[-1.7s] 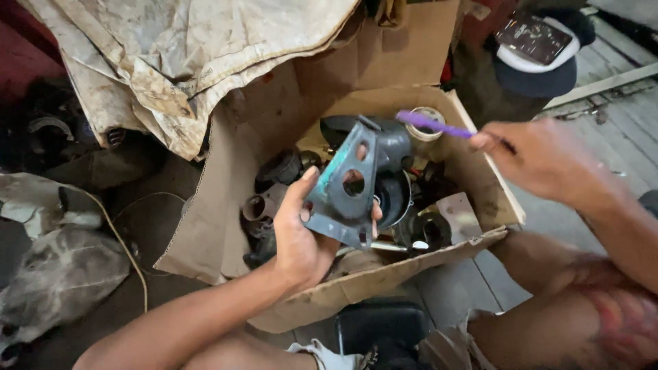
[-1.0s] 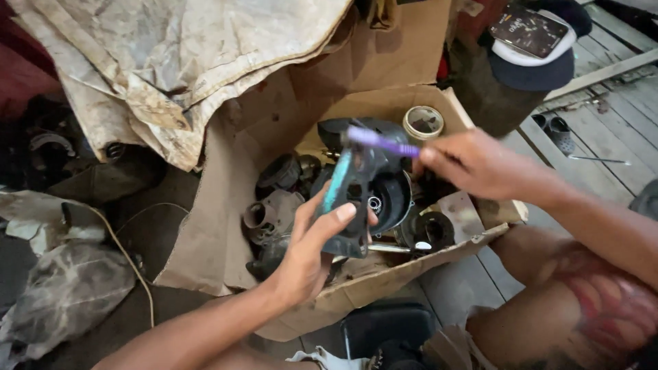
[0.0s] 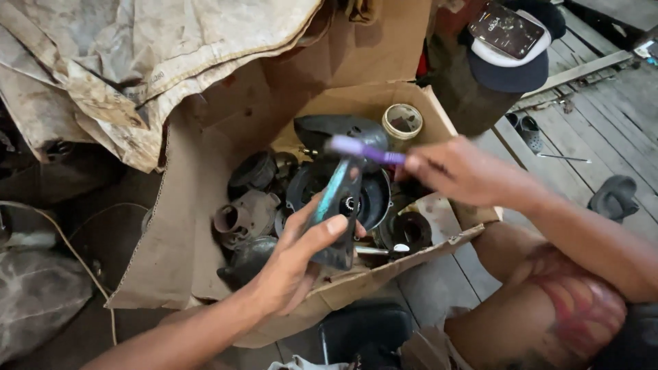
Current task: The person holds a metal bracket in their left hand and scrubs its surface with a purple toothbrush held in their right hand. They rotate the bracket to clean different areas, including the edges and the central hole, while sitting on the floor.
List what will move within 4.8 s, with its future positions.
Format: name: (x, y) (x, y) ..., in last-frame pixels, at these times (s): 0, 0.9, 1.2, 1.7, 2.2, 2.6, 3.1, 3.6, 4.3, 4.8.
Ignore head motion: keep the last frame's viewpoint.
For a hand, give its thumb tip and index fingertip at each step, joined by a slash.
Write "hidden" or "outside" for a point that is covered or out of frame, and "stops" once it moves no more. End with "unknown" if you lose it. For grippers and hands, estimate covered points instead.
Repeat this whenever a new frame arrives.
gray triangular metal bracket with teal stripe: (338, 206) (344, 214) (347, 220) (348, 220) (334, 208) (321, 206) (288, 189) (312, 194) (317, 203) (310, 191)
purple toothbrush: (382, 156) (390, 183) (389, 188) (389, 179) (390, 181) (383, 182) (387, 216) (360, 207) (377, 142) (359, 200)
left hand: (337, 224)/(359, 180) (352, 240)/(371, 188) (358, 250)/(371, 180) (363, 262)/(371, 194) (361, 275)/(352, 174) (344, 274)/(333, 159) (216, 170)/(302, 140) (257, 175)/(327, 154) (280, 177)/(338, 155) (257, 175)/(328, 147)
right hand: (415, 166)/(407, 179) (423, 191)/(424, 211) (422, 198)/(423, 218) (420, 193)/(430, 213) (420, 191)/(427, 206) (415, 194)/(414, 209) (417, 216)/(431, 229) (389, 209)/(402, 215) (402, 163)/(411, 186) (391, 205)/(393, 214)

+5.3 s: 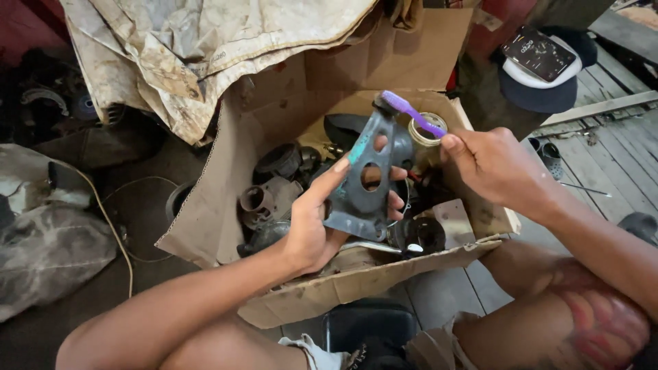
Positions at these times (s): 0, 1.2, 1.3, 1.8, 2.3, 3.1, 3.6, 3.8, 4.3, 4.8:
gray triangular metal bracket with teal stripe: (365, 182) (353, 174) (363, 171) (334, 167) (340, 174) (301, 152) (296, 159) (325, 173) (348, 192) (367, 211)
purple toothbrush: (425, 124) (429, 190) (442, 169) (408, 211) (382, 214) (391, 216) (441, 201) (457, 203) (457, 210) (428, 220)
left hand: (342, 162)/(386, 140) (311, 163)/(341, 152) (351, 213)/(347, 153) (300, 155)/(359, 128) (314, 165)/(351, 137) (268, 149)/(306, 110) (243, 149)/(308, 103) (280, 191)/(293, 154) (283, 159)/(373, 139) (335, 191)/(395, 172)
right hand: (450, 140)/(452, 160) (449, 194)/(450, 199) (469, 174)/(473, 179) (437, 213)/(436, 210) (406, 224)/(424, 231) (419, 222)/(434, 238) (461, 200)/(453, 201) (473, 199)/(463, 190) (473, 210)/(479, 196) (442, 221)/(462, 200)

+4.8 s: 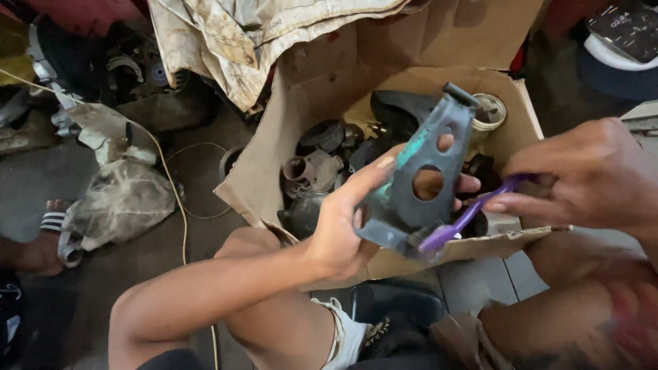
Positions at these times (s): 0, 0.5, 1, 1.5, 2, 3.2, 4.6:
gray triangular metal bracket with teal stripe: (418, 183) (406, 176) (415, 175) (426, 173) (420, 180) (411, 170) (417, 171)
purple toothbrush: (479, 203) (504, 178) (507, 173) (512, 153) (507, 124) (463, 144) (495, 139)
left hand: (387, 160)/(452, 145) (374, 162)/(431, 133) (379, 157)/(447, 136) (404, 161)/(455, 143) (419, 235)/(459, 148) (449, 252)/(432, 139) (447, 249)/(437, 130)
right hand: (495, 206)/(521, 185) (514, 178)/(535, 164) (521, 171)/(541, 160) (512, 151)/(543, 132) (526, 130)/(526, 160) (495, 163)/(490, 176) (534, 152)/(524, 175)

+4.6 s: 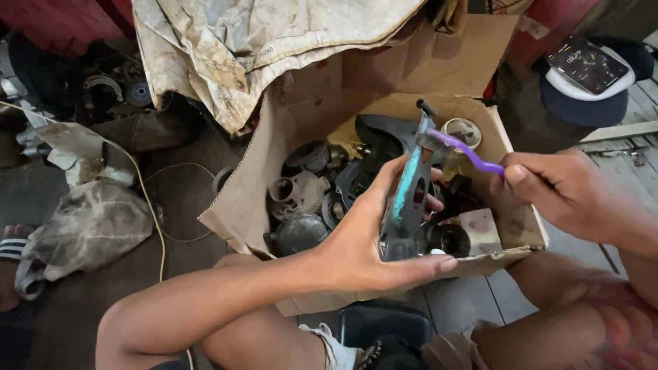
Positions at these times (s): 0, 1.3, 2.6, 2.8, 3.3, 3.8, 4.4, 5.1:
purple toothbrush: (477, 160) (463, 154) (468, 149) (457, 184) (469, 193) (476, 174) (468, 167) (458, 201)
left hand: (439, 268)/(426, 154) (438, 264)/(427, 156) (444, 268)/(429, 154) (441, 265)/(429, 154) (439, 261)/(423, 151) (440, 263)/(422, 155) (446, 264)/(427, 163) (445, 270)/(434, 168)
right hand: (513, 173)/(505, 194) (488, 175)/(483, 180) (494, 168)/(492, 166) (487, 198)/(492, 203) (517, 201)/(513, 200) (520, 192)/(511, 188) (503, 186)/(499, 183) (493, 216)/(487, 220)

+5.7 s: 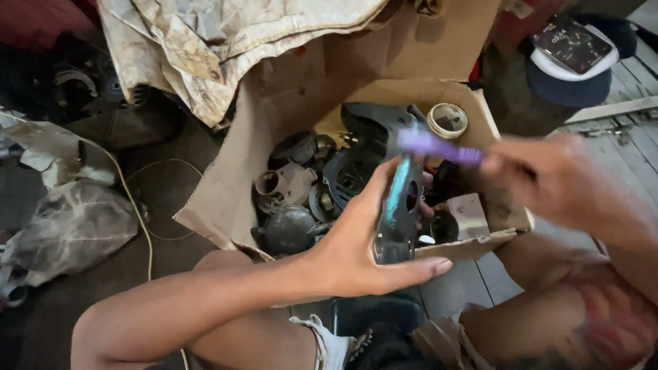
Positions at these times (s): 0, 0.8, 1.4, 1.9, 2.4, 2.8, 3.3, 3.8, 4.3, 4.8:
gray triangular metal bracket with teal stripe: (401, 195) (401, 193) (402, 191) (397, 190) (394, 189) stops
purple toothbrush: (455, 153) (452, 157) (460, 136) (451, 173) (442, 177) (455, 144) (445, 166) (435, 179) (442, 164) (455, 137)
left hand: (435, 269)/(420, 159) (433, 262)/(421, 160) (432, 257)/(420, 151) (431, 259)/(415, 153) (427, 255)/(410, 147) (419, 241)/(416, 151) (400, 224)/(415, 168) (401, 219)/(408, 153) (399, 219)/(411, 162) (402, 221)/(409, 149)
right hand: (498, 175)/(493, 174) (486, 179)/(487, 188) (491, 153)/(492, 161) (491, 193)/(488, 199) (480, 195)/(476, 199) (486, 162)/(491, 172) (477, 183)/(484, 199) (471, 196)/(466, 195) (483, 192)/(476, 196) (488, 160)/(486, 172)

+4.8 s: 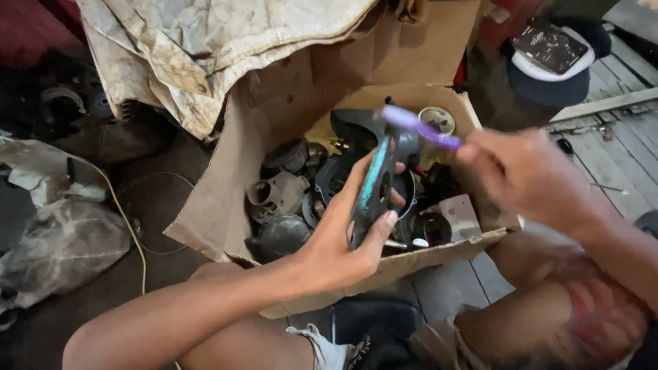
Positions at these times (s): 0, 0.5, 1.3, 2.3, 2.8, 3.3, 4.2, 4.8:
gray triangular metal bracket with teal stripe: (375, 187) (379, 187) (355, 169) (333, 164) (381, 196) (332, 167) stops
purple toothbrush: (436, 137) (431, 153) (469, 129) (432, 150) (413, 133) (426, 158) (410, 182) (415, 167)
left hand: (387, 221)/(390, 150) (394, 223)/(400, 158) (349, 159)/(382, 143) (278, 145)/(329, 131) (322, 182)/(379, 168) (263, 138)/(350, 126) (247, 142)/(340, 124) (248, 138)/(335, 136)
right hand: (468, 158)/(468, 170) (472, 179)/(458, 178) (503, 139)/(513, 142) (475, 170)/(462, 168) (463, 158)/(459, 153) (452, 175)/(434, 174) (438, 189)/(440, 195) (444, 174)/(446, 180)

